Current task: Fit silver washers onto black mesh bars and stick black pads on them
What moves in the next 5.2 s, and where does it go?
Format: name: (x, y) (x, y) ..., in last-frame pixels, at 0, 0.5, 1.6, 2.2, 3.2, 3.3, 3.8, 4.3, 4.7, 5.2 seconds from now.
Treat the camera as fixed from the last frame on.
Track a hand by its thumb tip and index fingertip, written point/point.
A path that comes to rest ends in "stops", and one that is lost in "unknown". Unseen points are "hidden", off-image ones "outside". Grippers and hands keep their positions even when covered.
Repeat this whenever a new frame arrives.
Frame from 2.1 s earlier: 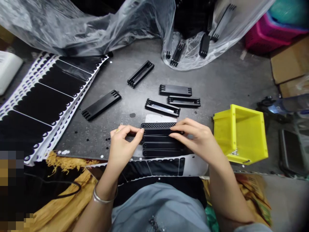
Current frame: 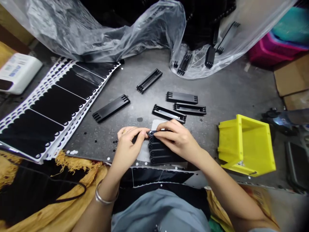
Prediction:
bunch of padded black bars: (165, 150) (169, 147) (82, 171) (79, 166) hidden hidden hidden hidden hidden hidden
black mesh bar: (111, 108) (111, 108) (111, 108) (111, 108) (138, 123) (144, 130) (167, 145) (168, 146) (166, 144) (167, 149)
black mesh bar: (169, 114) (169, 114) (169, 114) (169, 114) (168, 119) (170, 148) (168, 154) (169, 153) (167, 151) (167, 155)
black mesh bar: (190, 109) (190, 109) (190, 109) (190, 109) (190, 109) (190, 109) (190, 109) (166, 131) (167, 137) (166, 140)
black mesh bar: (182, 98) (182, 98) (182, 98) (182, 98) (182, 98) (182, 98) (182, 98) (182, 98) (180, 96) (165, 131)
left hand: (145, 131)/(150, 133) (148, 131)/(147, 135) (97, 183)/(60, 166) (83, 172)/(61, 157) (129, 130)/(132, 123) (136, 136)/(140, 129) (166, 156)/(164, 139) (157, 149)/(155, 125) (156, 152)/(160, 151) (158, 152)/(141, 123)
right hand: (159, 138)/(153, 137) (180, 132)/(175, 131) unknown

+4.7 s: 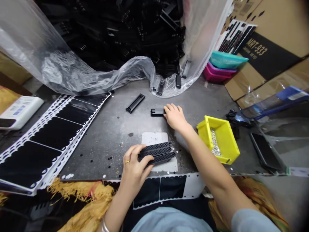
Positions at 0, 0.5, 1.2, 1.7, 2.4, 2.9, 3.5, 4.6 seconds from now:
black mesh bar: (156, 152) (157, 155) (155, 155) (160, 159) (164, 156) (165, 156) (161, 158) (161, 158)
black mesh bar: (158, 159) (158, 162) (158, 161) (160, 166) (165, 163) (166, 163) (162, 164) (162, 164)
black mesh bar: (156, 146) (156, 149) (156, 151) (156, 151) (161, 150) (162, 150) (160, 152) (160, 152)
black mesh bar: (162, 112) (154, 142) (156, 145) (156, 145) (160, 145) stops
black mesh bar: (135, 103) (135, 103) (137, 110) (156, 141) (159, 139) stops
pinch of silver washers: hidden hidden hidden hidden hidden (214, 137) (158, 152) (160, 152)
left hand: (149, 162)/(151, 160) (151, 162)/(132, 137) (155, 167)/(124, 139) (151, 169)/(150, 159) (160, 164)/(156, 138) (162, 165)/(157, 137) (152, 157)/(152, 142) (143, 152)/(148, 144)
right hand: (166, 116)/(161, 113) (159, 141)/(155, 143) (142, 121)/(133, 110) (211, 146)/(205, 142) (206, 147)/(204, 144) (205, 139)/(201, 138) (169, 156)/(163, 153) (173, 144)/(169, 143)

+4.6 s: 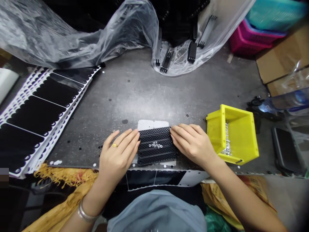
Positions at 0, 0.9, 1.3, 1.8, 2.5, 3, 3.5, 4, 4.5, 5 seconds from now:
left hand: (136, 144)/(141, 135) (142, 146)/(149, 140) (143, 148)/(147, 146) (134, 151)/(139, 145) (129, 150)/(139, 144) (126, 152)/(139, 143) (135, 154)/(141, 143) (139, 147)/(143, 145) (137, 146)/(135, 146) (138, 145)/(135, 133)
right hand: (173, 136)/(167, 134) (167, 143)/(164, 140) (175, 136)/(174, 135) (171, 146)/(171, 136) (170, 137)/(169, 136) (176, 153)/(173, 143) (169, 152)/(171, 145) (172, 153)/(172, 145) (172, 143)/(170, 142) (168, 146)/(167, 146)

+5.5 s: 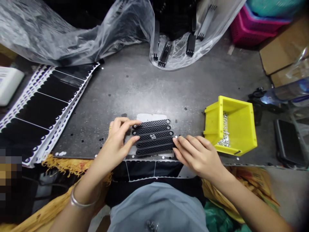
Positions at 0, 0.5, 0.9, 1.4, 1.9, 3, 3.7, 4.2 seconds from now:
left hand: (138, 135)/(142, 125) (148, 138)/(152, 136) (136, 146)/(139, 146) (136, 153)/(144, 150) (138, 155)/(145, 149) (139, 155)/(140, 148) (176, 166)/(179, 160) (179, 159)/(181, 156)
right hand: (174, 148)/(173, 140) (170, 143)/(171, 141) (165, 140)/(165, 142) (177, 153)/(173, 151) (155, 140)/(153, 138) (149, 144)/(143, 139) (190, 171)/(180, 165) (225, 181)/(234, 177)

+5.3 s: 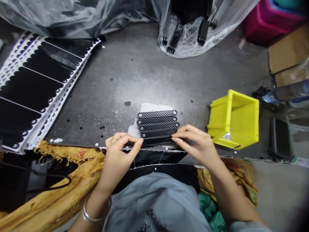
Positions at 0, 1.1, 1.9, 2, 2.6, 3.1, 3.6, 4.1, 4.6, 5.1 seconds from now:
sheet of black adhesive pads: (157, 158) (158, 160) (156, 160) (156, 160) (156, 160) (165, 160) (162, 156) (159, 159) (165, 160) (165, 160)
black adhesive pad: hidden (210, 162) (153, 135) (156, 135) stops
black adhesive pad: hidden hidden hidden hidden hidden hidden (232, 151) (175, 126) (149, 128) (157, 127)
left hand: (141, 140)/(140, 145) (171, 158)/(177, 158) (140, 134)/(140, 139) (140, 134)/(140, 139) (145, 142)/(147, 144) (178, 155)/(183, 155) (176, 155)/(180, 154) (180, 156)/(183, 151) (136, 128)/(139, 131) (139, 127)/(138, 133)
right hand: (177, 140)/(173, 139) (209, 165)/(208, 156) (157, 141)/(152, 137) (166, 137)/(163, 132) (188, 145)/(187, 138) (192, 156)/(190, 151) (228, 155)/(232, 149) (179, 133)/(173, 128) (150, 132)/(145, 132) (177, 126)/(173, 125)

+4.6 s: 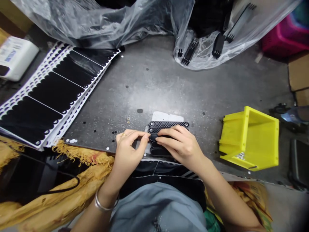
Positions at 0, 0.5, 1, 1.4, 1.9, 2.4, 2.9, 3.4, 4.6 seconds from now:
sheet of black adhesive pads: (162, 169) (162, 169) (162, 169) (162, 169) (196, 191) (188, 179) (188, 174) (179, 174) (195, 188)
black adhesive pad: (160, 137) (168, 137) (174, 137) stops
black adhesive pad: hidden hidden hidden hidden hidden (234, 168) (159, 131) (161, 129) (168, 128)
left hand: (146, 135)/(149, 138) (150, 135)/(148, 140) (178, 157)/(172, 124) (178, 156)/(181, 128) (185, 172)/(187, 177) (179, 172)/(183, 174) (177, 172)/(181, 166) (148, 128)/(148, 132) (181, 174)/(183, 176)
right hand: (162, 142)/(156, 141) (189, 138)/(185, 137) (191, 145)/(192, 143) (202, 157)/(196, 152) (200, 180)/(199, 174) (227, 166)/(235, 160) (158, 135)/(155, 134) (160, 136)/(156, 131) (201, 181)/(196, 177)

